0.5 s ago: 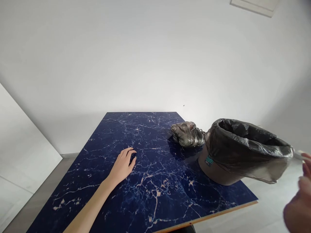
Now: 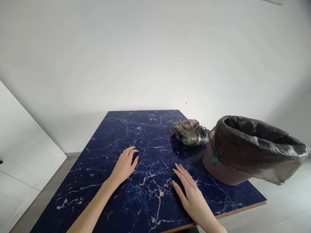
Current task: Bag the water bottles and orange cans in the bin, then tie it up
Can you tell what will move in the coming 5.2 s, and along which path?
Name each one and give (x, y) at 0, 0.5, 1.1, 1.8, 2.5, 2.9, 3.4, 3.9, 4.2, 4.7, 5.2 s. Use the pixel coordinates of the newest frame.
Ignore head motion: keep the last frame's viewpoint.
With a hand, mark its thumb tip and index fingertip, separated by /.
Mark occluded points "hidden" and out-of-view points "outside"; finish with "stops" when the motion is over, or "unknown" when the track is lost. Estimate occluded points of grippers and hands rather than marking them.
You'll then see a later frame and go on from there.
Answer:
left hand: (138, 157)/(138, 153) (140, 158)/(140, 152) (140, 158)/(141, 152) (141, 158)/(141, 152) (140, 158)/(141, 153) (141, 158)/(142, 153) (143, 160)/(143, 152) stops

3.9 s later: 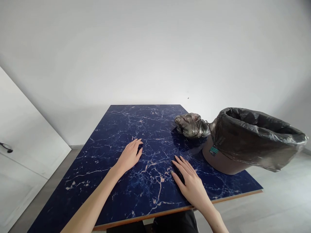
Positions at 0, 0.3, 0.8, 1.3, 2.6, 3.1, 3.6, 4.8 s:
filled black plastic bag: (191, 126) (191, 126) (191, 126) (191, 126) (191, 126) (191, 126) (191, 126) (160, 133)
left hand: (144, 150)/(144, 143) (144, 151)/(144, 143) (144, 151)/(144, 144) (144, 151)/(144, 144) (143, 152)/(144, 145) (144, 152)/(144, 145) (143, 153)/(144, 145) (140, 143)/(137, 135)

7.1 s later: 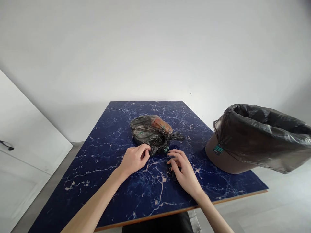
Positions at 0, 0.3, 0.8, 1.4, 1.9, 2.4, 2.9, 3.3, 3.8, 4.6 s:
filled black plastic bag: (152, 133) (152, 133) (154, 135) (157, 141) (153, 141) (142, 145) (143, 144) (147, 145) (153, 150) (147, 157)
left hand: (152, 152)/(150, 150) (151, 150)/(149, 150) (145, 146)/(147, 147) (161, 150)/(156, 154) (147, 139)/(147, 146) (124, 129)/(128, 135) (131, 129)/(134, 132) (143, 164)/(147, 161) (158, 177)/(156, 193) (130, 179)/(128, 178)
right hand: (172, 159)/(167, 157) (169, 161)/(164, 154) (169, 163)/(160, 153) (160, 178)/(149, 164) (158, 180)/(149, 168) (157, 180)/(148, 170) (163, 163)/(163, 160) (161, 158)/(162, 155) (177, 164)/(176, 159) (166, 199)/(158, 190)

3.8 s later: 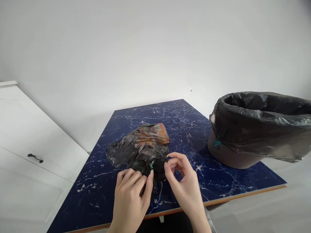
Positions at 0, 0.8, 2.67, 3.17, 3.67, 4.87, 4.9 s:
filled black plastic bag: (142, 150) (141, 158) (138, 170) (133, 177) (133, 177) (135, 179) (135, 179)
orange soda can: (145, 137) (145, 137) (143, 152) (109, 165) (65, 182) (89, 158) (89, 158)
left hand: (150, 175)/(149, 190) (128, 179)/(129, 179) (136, 164)/(133, 150) unknown
right hand: (167, 162)/(168, 157) (158, 195)/(149, 187) (176, 167)/(173, 166) (174, 167)/(171, 167) (174, 167)/(172, 166) (181, 164)/(180, 160) (181, 164)/(180, 160)

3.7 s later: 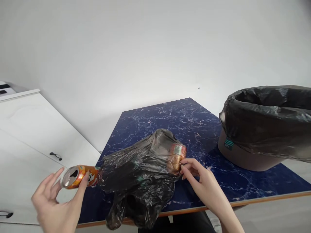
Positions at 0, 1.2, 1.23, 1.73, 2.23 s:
orange soda can: (82, 177) (102, 156) stops
left hand: (91, 172)/(55, 168) (99, 155)/(78, 152) (95, 157)/(74, 154) (113, 192)/(116, 178) (121, 182)/(117, 180)
right hand: (182, 166)/(179, 165) (189, 164)/(188, 160) stops

